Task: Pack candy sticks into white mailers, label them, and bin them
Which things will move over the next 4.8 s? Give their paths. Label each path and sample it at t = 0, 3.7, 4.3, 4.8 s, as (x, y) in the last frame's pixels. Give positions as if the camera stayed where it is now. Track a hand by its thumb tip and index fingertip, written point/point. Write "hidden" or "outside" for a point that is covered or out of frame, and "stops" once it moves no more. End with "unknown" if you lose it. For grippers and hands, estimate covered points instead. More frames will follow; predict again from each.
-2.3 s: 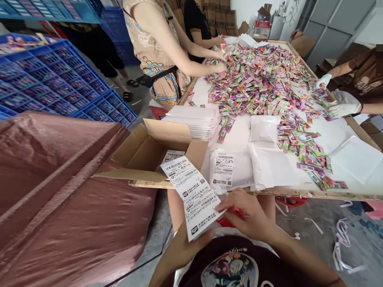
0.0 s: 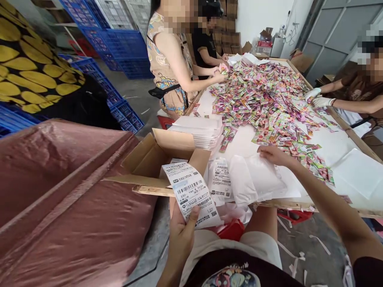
strip of shipping labels: (191, 194) (179, 197) (179, 190) (177, 193)
left hand: (197, 204)/(191, 190) (52, 229)/(75, 215) (185, 201)/(183, 197) unknown
right hand: (262, 152)/(263, 155) (186, 153)/(191, 154) (246, 145)/(245, 148) (205, 134)/(213, 134)

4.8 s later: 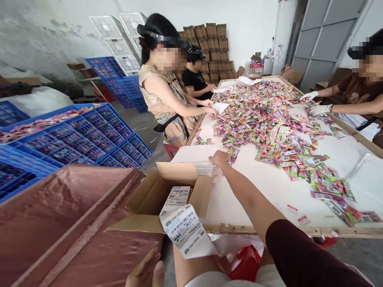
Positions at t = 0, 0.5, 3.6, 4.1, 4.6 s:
open white mailer: (196, 154) (253, 165) hidden (246, 232) (251, 251)
filled white mailer: hidden hidden (251, 113) (260, 148) (258, 142)
right hand: (209, 158)/(216, 156) (282, 168)/(281, 168) (282, 163)/(272, 161) (275, 147)/(277, 149) (264, 144)/(267, 143)

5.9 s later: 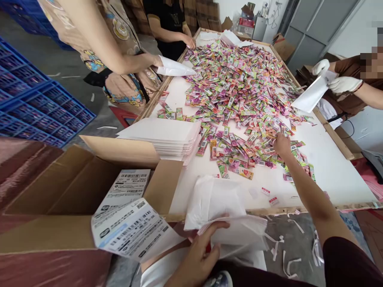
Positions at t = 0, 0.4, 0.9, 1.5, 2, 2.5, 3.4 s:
open white mailer: (238, 235) (234, 238) (237, 238) (229, 239) (231, 241) (230, 235) (230, 237)
bunch of candy sticks: hidden (240, 169) (247, 145) (228, 119) (246, 144) (251, 149) (259, 157)
left hand: (215, 247)/(227, 228) (213, 249)/(225, 230) (216, 247)/(228, 229) (208, 248)/(218, 231) (211, 245)/(220, 227) (209, 237)/(217, 224) (210, 239)/(217, 224)
right hand: (275, 142)/(272, 138) (243, 176)/(243, 171) (244, 150)/(243, 148) (228, 121)/(227, 121) (243, 150)/(248, 148) unknown

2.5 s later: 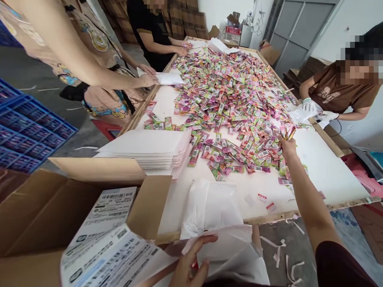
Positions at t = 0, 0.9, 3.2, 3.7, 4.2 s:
open white mailer: (227, 252) (228, 253) hidden hidden (223, 236)
bunch of candy sticks: (245, 154) (254, 162) (205, 122) (188, 115) (241, 145)

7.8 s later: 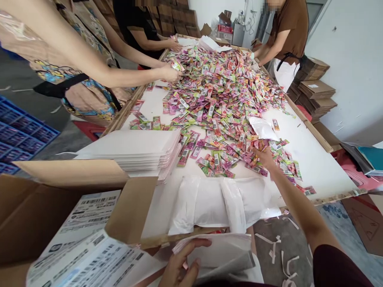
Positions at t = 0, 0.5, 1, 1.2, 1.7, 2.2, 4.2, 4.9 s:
bunch of candy sticks: (259, 147) (254, 154) (276, 132) (259, 140) (256, 137) (254, 134) (211, 140) hidden
right hand: (251, 148)/(253, 149) (245, 158)/(250, 157) (262, 138)/(266, 140) (255, 144)/(259, 145) unknown

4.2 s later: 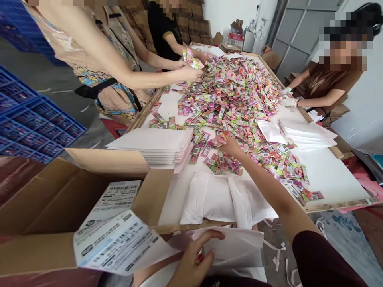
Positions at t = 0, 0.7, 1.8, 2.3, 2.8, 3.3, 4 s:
open white mailer: (230, 250) (231, 250) (235, 251) (235, 247) (235, 226) (236, 221) (225, 248)
bunch of candy sticks: (220, 140) hidden (266, 150) (280, 144) (296, 147) (256, 232) (238, 255)
left hand: (212, 248)/(221, 239) (213, 246)/(220, 237) (219, 248)/(224, 239) (218, 244)/(224, 231) (217, 248)/(227, 215) (232, 250)/(238, 218) (228, 280)/(234, 240)

